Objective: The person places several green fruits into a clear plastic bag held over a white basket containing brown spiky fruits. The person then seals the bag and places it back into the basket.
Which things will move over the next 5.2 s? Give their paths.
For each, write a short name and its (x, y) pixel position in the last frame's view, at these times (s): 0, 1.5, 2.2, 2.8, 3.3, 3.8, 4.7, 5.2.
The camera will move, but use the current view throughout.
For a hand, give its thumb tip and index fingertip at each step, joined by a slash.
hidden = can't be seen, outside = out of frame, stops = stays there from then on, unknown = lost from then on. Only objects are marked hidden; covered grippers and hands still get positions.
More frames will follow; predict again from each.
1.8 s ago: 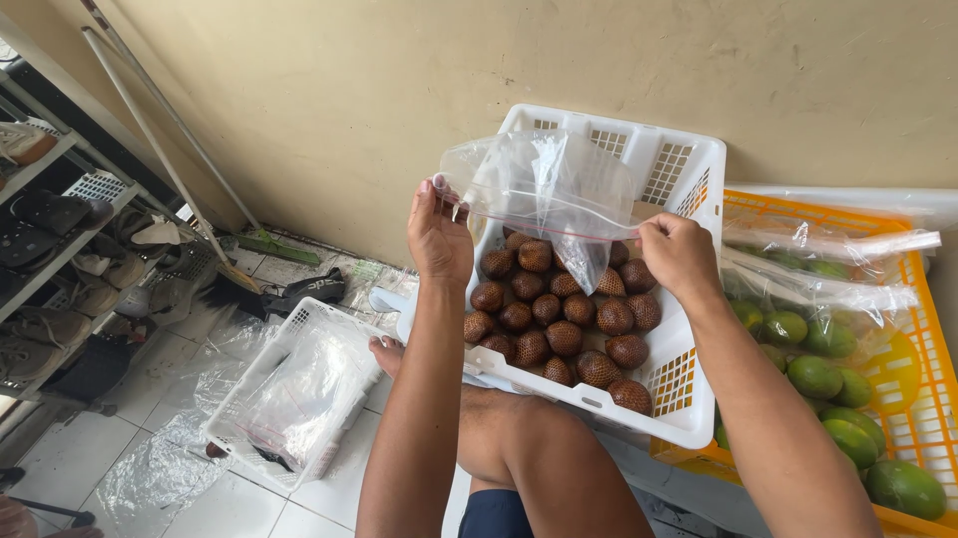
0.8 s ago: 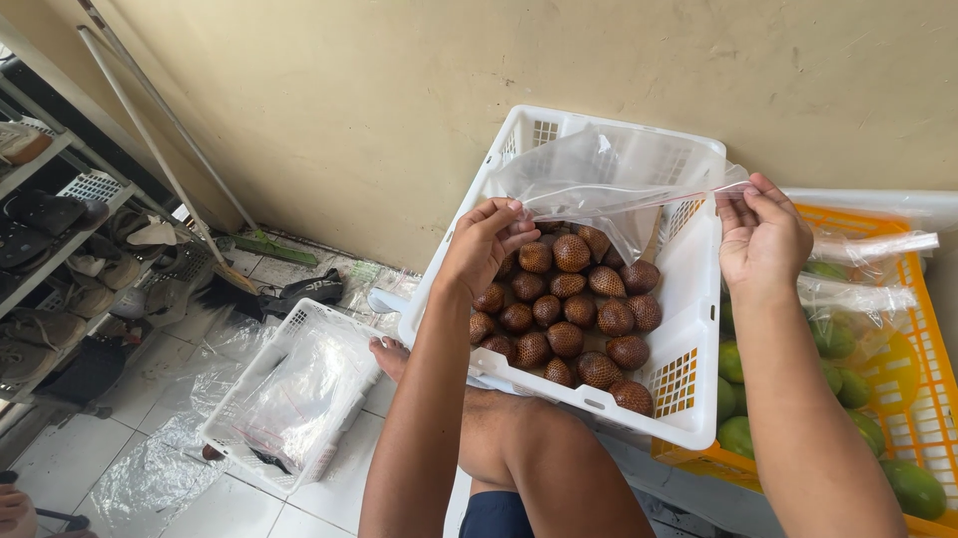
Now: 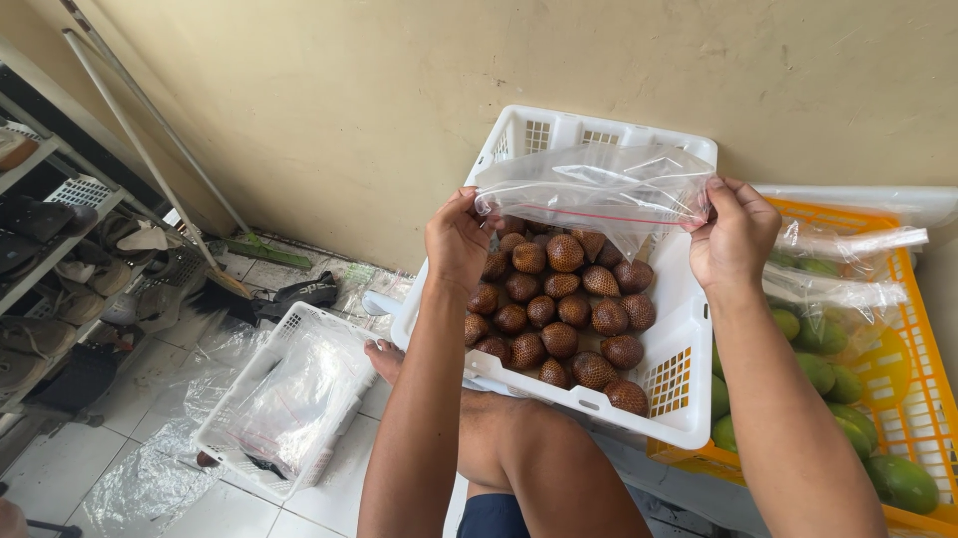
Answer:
clear plastic zip bag: (593, 190) (604, 173) (614, 184) (593, 197) (591, 183) (624, 180) (621, 189) (618, 193)
left hand: (474, 196)/(474, 199) (479, 163)/(477, 147) (510, 168)/(503, 155) (492, 172)/(484, 166) (484, 166)/(471, 157) (521, 173)/(516, 164) (516, 181)/(507, 173) (510, 186)/(505, 170)
right hand: (709, 182)/(707, 190) (721, 187)/(721, 169) (724, 191)/(722, 175) (695, 215)/(704, 201) (696, 208)/(708, 191) (737, 188)/(741, 177) (740, 200)/(748, 199) (711, 224)/(740, 178)

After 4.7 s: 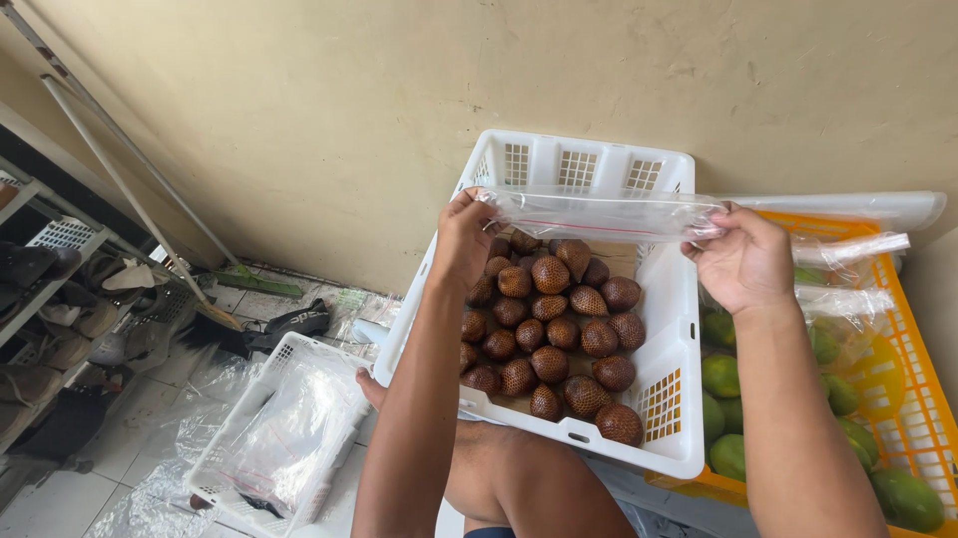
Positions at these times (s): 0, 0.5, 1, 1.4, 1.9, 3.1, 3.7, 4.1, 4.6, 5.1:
clear plastic zip bag: (599, 214) (597, 216) (581, 213) (578, 210) (565, 211) (604, 223) (534, 215) (567, 221) (571, 227) (607, 216)
left hand: (494, 209)/(485, 202) (489, 214)/(483, 198) (481, 222)/(467, 210) (473, 208)/(465, 194) (460, 203)/(449, 189) (508, 205)/(510, 212) (421, 199)/(420, 212) (463, 195)/(457, 209) (471, 191)/(474, 205) (498, 206)/(492, 214)
right hand: (718, 219)/(726, 218) (693, 243)/(717, 196) (687, 231)/(692, 217) (678, 237)/(686, 216) (646, 242)/(677, 202) (720, 195)/(705, 209) (760, 193)/(733, 205) (682, 213)/(671, 212) (675, 226)/(665, 217) (722, 216)/(731, 216)

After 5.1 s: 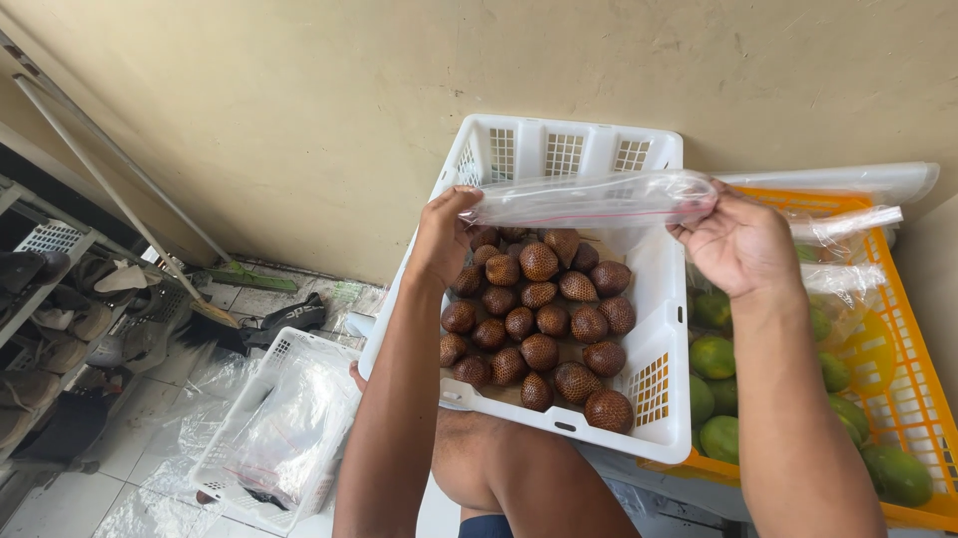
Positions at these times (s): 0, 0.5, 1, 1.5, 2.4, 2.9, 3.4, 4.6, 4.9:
clear plastic zip bag: (590, 200) (587, 222) (587, 199) (574, 192) (585, 205) (583, 197) (588, 193) (583, 210) (582, 204)
left hand: (479, 194)/(473, 202) (501, 228)/(485, 199) (471, 202)/(467, 195) (468, 190)/(464, 180) (465, 191)/(462, 192) (468, 191)/(470, 179) (473, 204)/(471, 184) (472, 200)/(468, 206) (481, 200)/(481, 188)
right hand: (708, 196)/(717, 195) (676, 235)/(664, 194) (715, 203)/(718, 187) (697, 199)/(699, 178) (712, 189)/(701, 191) (700, 200)/(699, 178) (713, 194)/(710, 172) (693, 191)/(689, 199) (708, 203)/(701, 193)

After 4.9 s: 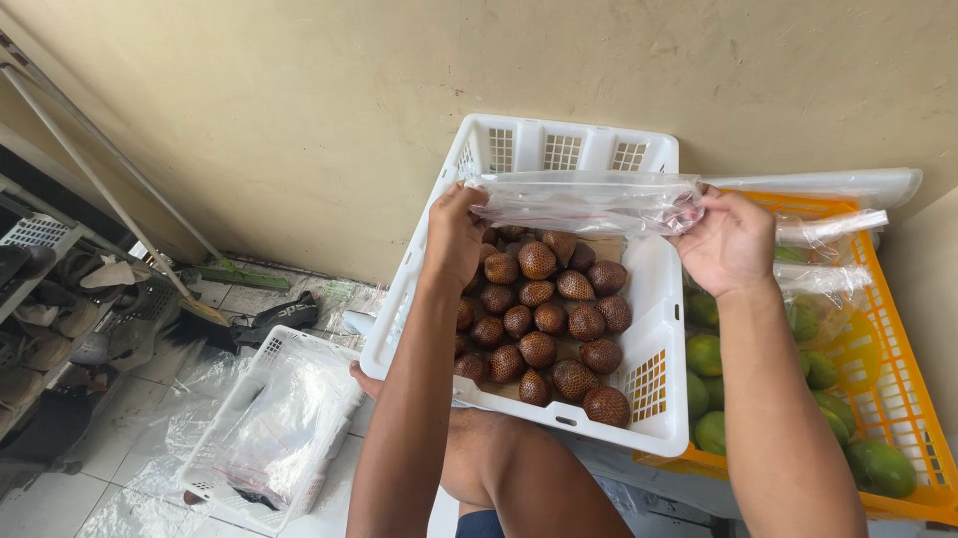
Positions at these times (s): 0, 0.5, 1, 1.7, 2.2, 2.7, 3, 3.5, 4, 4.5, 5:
clear plastic zip bag: (584, 203) (592, 177) (587, 182) (590, 221) (579, 217) (585, 212) (579, 211) (571, 215) (564, 210) (582, 212) (587, 209)
left hand: (484, 197)/(484, 186) (473, 200)/(470, 181) (474, 191)/(468, 167) (476, 194)/(474, 199) (495, 199)/(485, 183) (557, 244)/(581, 215) (537, 226)/(544, 223) (540, 226)/(547, 225) (532, 239)/(544, 232) (544, 236)/(564, 224) (497, 195)/(482, 176)
right hand: (707, 204)/(700, 194) (709, 216)/(712, 178) (696, 198)/(704, 176) (688, 190)/(696, 195) (660, 220)/(667, 194) (669, 209)/(669, 187) (655, 204)/(689, 175) (599, 251)/(597, 239) (601, 243)/(603, 223) (655, 211)/(667, 198) (672, 201)/(680, 193)

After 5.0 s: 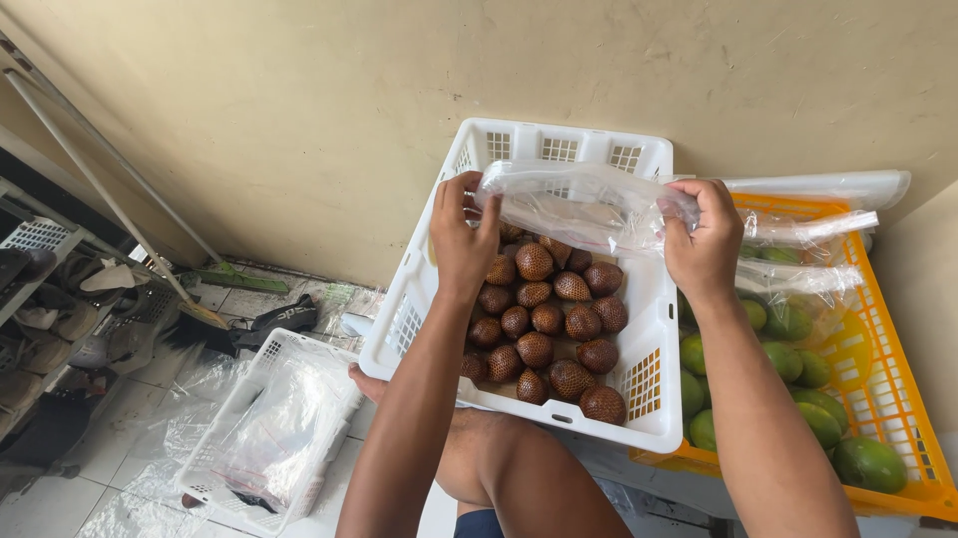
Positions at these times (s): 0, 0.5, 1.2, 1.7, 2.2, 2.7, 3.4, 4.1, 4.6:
clear plastic zip bag: (581, 206) (578, 214) (577, 220) (578, 244) (543, 340) (536, 341) (548, 321) stops
green citrus fruit: (870, 465) (870, 465) (870, 465) (870, 465) (870, 465) (870, 465) (866, 461) (864, 458) (831, 329)
left hand: (492, 193)/(477, 175) (483, 203)/(486, 190) (474, 191)/(478, 197) (558, 252)/(567, 251) (558, 319)/(553, 308) (573, 364)/(548, 284) (550, 262)/(547, 257) (550, 268)/(545, 275) (544, 271)/(507, 261)
right hand: (664, 198)/(671, 190) (666, 197)/(665, 193) (672, 207)/(666, 184) (647, 210)/(646, 198) (583, 302)/(565, 298) (562, 308)/(551, 299) (709, 222)/(706, 210) (853, 486)/(852, 434) (798, 350)/(791, 314)

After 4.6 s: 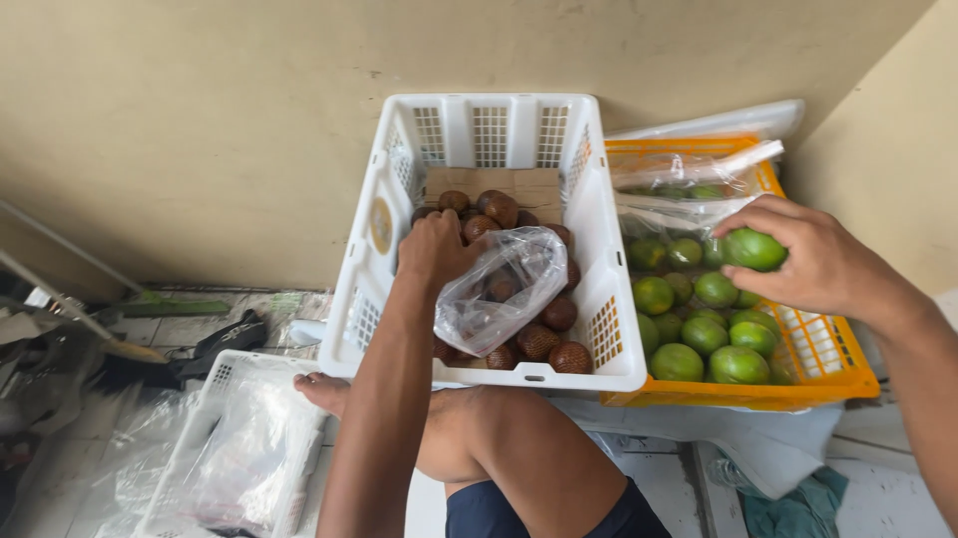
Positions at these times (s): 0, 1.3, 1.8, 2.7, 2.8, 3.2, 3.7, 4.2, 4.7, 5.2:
clear plastic zip bag: (501, 291) (493, 300) (492, 300) (496, 299) (497, 298) (498, 295) (489, 307) (492, 304) stops
green citrus fruit: (756, 247) (494, 286) stops
green citrus fruit: (753, 338) (753, 338) (753, 338) (758, 330) (762, 294) (645, 216) (493, 261) (474, 281) (462, 306) (462, 306)
left hand: (491, 239)/(452, 235) (463, 262)/(459, 250) (466, 232)/(451, 229) (474, 234)/(464, 241) (476, 233)/(467, 239) (480, 241)/(468, 242) (478, 234)/(465, 240) (486, 240)/(461, 253) (475, 253)/(466, 245) (507, 223)/(496, 224)
right hand: (731, 272)/(720, 239) (526, 242)/(519, 233) (728, 178)/(703, 192) (752, 323)/(734, 319) (776, 272)/(737, 276) (633, 203)/(634, 188) (498, 271)/(489, 236) (510, 264)/(491, 264) (531, 268)/(519, 222) (538, 261)/(525, 229)

